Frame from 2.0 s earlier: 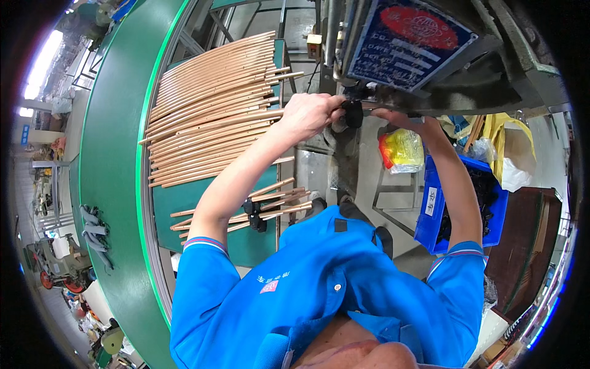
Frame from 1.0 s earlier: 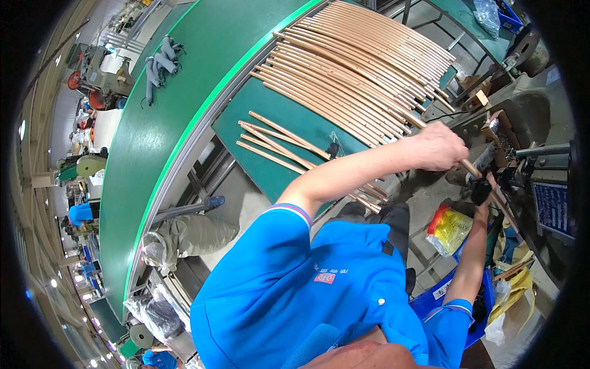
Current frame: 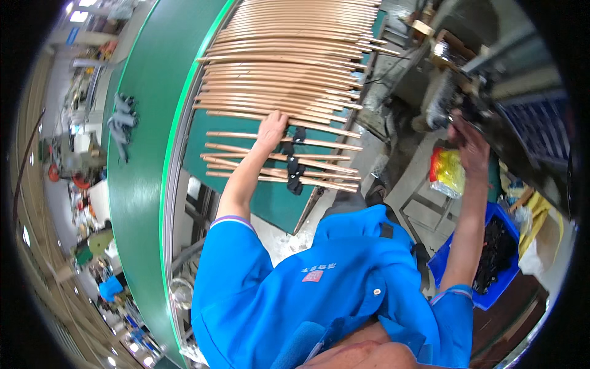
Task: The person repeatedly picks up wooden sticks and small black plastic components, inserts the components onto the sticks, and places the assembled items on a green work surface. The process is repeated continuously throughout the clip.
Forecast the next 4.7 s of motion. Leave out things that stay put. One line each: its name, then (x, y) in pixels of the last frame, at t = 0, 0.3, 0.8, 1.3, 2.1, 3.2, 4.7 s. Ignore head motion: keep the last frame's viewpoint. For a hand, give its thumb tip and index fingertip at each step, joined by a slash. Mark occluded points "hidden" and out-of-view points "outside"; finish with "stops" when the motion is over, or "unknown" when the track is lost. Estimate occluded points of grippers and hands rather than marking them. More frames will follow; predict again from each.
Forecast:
wooden stick: (277, 119) (301, 134) (426, 244) (502, 285) (483, 268) (464, 130) (402, 100)
black plastic component: hidden hidden hidden (484, 238) (483, 197) (437, 123) (444, 122)
left hand: (283, 125)/(285, 119) (273, 123)/(277, 115) (331, 185)/(347, 177) (395, 195)/(406, 186) (398, 173)/(397, 162) (423, 119)/(433, 103) (380, 108)/(396, 86)
right hand: (460, 126)/(451, 115) (429, 101)/(427, 99) (491, 218)/(491, 220) (491, 233)/(491, 232) (489, 188)/(483, 186) (465, 141)/(470, 119) (467, 149)/(467, 137)

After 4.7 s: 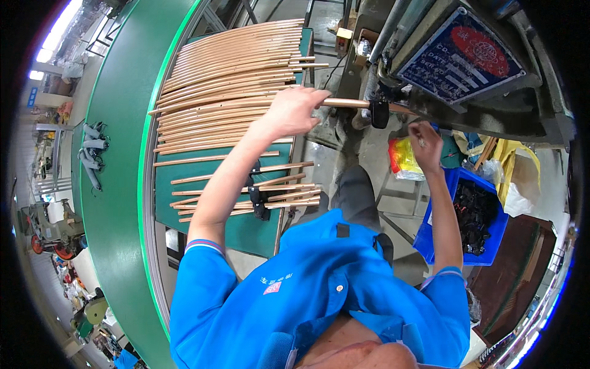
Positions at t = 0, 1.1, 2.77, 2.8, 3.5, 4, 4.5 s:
wooden stick: (309, 101) (238, 193) hidden hidden hidden hidden hidden
wooden stick: (217, 158) (217, 158) (340, 182) (341, 182) (303, 185) (315, 205) (321, 176)
black plastic component: (379, 113) (265, 200) hidden hidden hidden hidden hidden
black plastic component: hidden hidden (428, 182) (423, 177) (405, 197) (382, 233) (355, 191)
left hand: (317, 118)/(328, 94) (239, 195)/(240, 185) (344, 188)/(343, 179) (345, 188)/(344, 180) (322, 191)/(317, 187) (342, 222)/(341, 212) (345, 188)/(342, 179)
right hand: (410, 130)/(408, 119) (402, 96)/(407, 90) (446, 182)/(439, 177) (440, 176)/(433, 173) (406, 193)/(399, 195) (376, 228)/(372, 230) (353, 192)/(350, 175)

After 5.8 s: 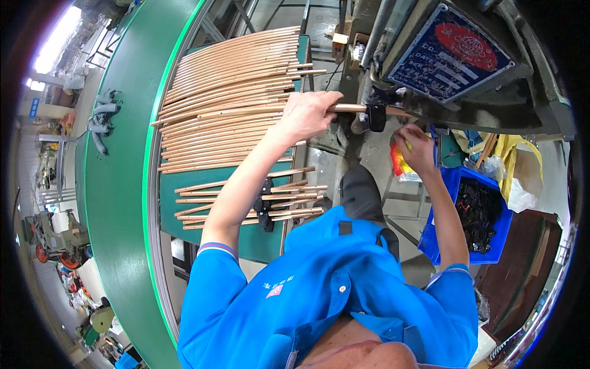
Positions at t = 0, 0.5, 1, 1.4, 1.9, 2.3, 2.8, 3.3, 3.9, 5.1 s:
wooden stick: (304, 108) (332, 102) (263, 190) (255, 190) hidden hidden hidden hidden hidden hidden
wooden stick: (221, 165) (221, 165) (221, 165) (224, 164) (204, 173) (163, 215) (358, 203) (346, 192) (329, 182) (334, 99)
black plastic component: (376, 117) (395, 111) (287, 196) (274, 186) hidden hidden hidden hidden hidden hidden
black plastic component: hidden hidden hidden hidden hidden hidden hidden (469, 200) (419, 184) (373, 113)
left hand: (333, 116)/(339, 101) (343, 116)/(344, 111) (253, 197)/(254, 193) (207, 166)/(210, 171) (176, 171)/(178, 169) (153, 184)/(160, 186) (356, 207)/(352, 198) (351, 194)/(343, 191) (342, 188)/(327, 182) (361, 111)/(353, 101)
right hand: (398, 142)/(397, 133) (395, 101)/(399, 96) (398, 94)/(399, 91) (395, 96)/(393, 93) (353, 103)/(353, 109) (450, 167)/(451, 163) (455, 195)/(465, 193) (465, 198)/(468, 199) (416, 171)/(412, 179) (398, 119)/(396, 104)

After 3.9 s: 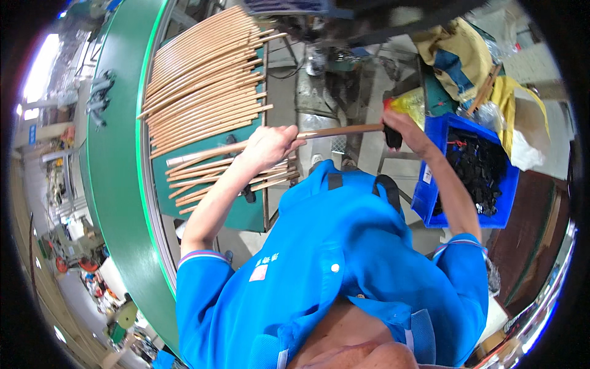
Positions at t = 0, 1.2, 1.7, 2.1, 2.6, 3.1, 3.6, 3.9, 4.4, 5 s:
wooden stick: (281, 139) (273, 55) (281, 58) (265, 67) (278, 65) (228, 143) (220, 165) hidden hidden hidden
wooden stick: hidden hidden hidden hidden (185, 142) (185, 142) (185, 142) (194, 140) (192, 142) (212, 151)
black plastic component: (393, 134) (320, 61) (329, 61) (324, 62) (331, 59) (273, 135) (241, 167) hidden hidden hidden
left hand: (303, 144)/(288, 140) (305, 62)/(297, 54) (310, 62)/(313, 48) (300, 66)/(291, 61) (300, 68)/(301, 63) (250, 140)/(249, 137) (217, 173)/(222, 161) (192, 146)/(192, 141) (191, 150)/(191, 144) (200, 148)/(201, 139)
right hand: (385, 119)/(384, 129) (349, 62)/(345, 47) (347, 61)/(344, 51) (369, 70)/(369, 54) (371, 50)/(373, 41) (369, 52)/(367, 41) (373, 55)/(371, 46) (369, 50)/(369, 48) (341, 51)/(337, 50) (222, 201)/(228, 201)

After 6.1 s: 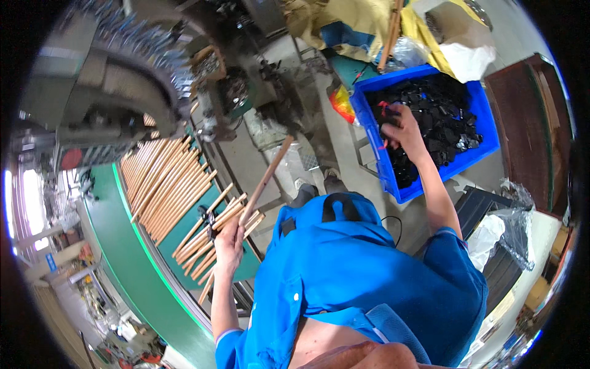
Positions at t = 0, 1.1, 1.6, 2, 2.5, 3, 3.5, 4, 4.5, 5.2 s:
wooden stick: (240, 224) (199, 211) (169, 155) (178, 143) (177, 143) (159, 163) (156, 164) (159, 147) (168, 170) (168, 166)
black plastic component: (391, 124) (261, 177) (209, 131) (219, 118) (221, 117) (214, 122) (206, 128) (212, 116) (218, 138) (216, 144)
left hand: (241, 227)/(240, 216) (242, 189)/(231, 191) (200, 142)/(191, 127) (202, 131)/(198, 123) (208, 130)/(206, 117) (182, 148)/(186, 128) (188, 149)/(183, 136) (180, 133)/(177, 132) (197, 150)/(191, 152) (207, 152)/(201, 137)
right hand: (384, 126)/(388, 113) (259, 184)/(255, 171) (228, 120)/(217, 105) (239, 104)/(232, 98) (235, 109)/(226, 103) (255, 88)/(257, 83) (252, 123)/(249, 120) (228, 88)/(225, 87) (219, 135)/(223, 131) (226, 139)/(223, 130)

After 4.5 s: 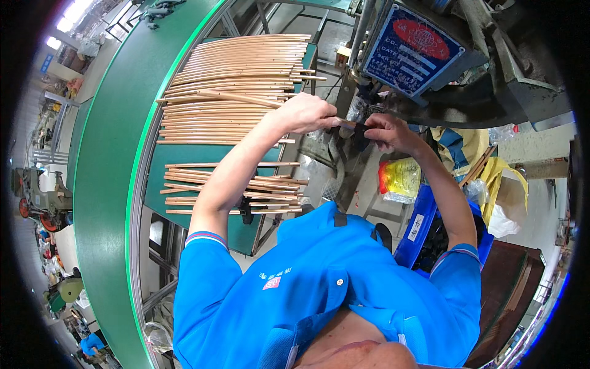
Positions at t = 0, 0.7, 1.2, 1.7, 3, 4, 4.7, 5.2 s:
wooden stick: (323, 117) (324, 116) (333, 101) (307, 104) (225, 188) hidden hidden hidden
wooden stick: hidden hidden hidden (220, 143) (220, 143) (220, 148) (131, 146) (279, 227)
black plastic component: (360, 135) (352, 135) (360, 119) (362, 121) (238, 194) hidden hidden hidden
left hand: (338, 124)/(323, 118) (342, 133)/(350, 120) (351, 114)/(355, 103) (316, 117)/(322, 97) (224, 193)/(224, 186) (199, 144)/(198, 148) (108, 139)/(118, 131) (279, 224)/(277, 220)
right hand: (365, 134)/(365, 133) (362, 141)/(362, 131) (382, 126)/(378, 111) (387, 149)/(387, 139) (388, 109)/(390, 108) (389, 124)/(393, 122) (355, 111)/(349, 111) (436, 189)/(438, 186)

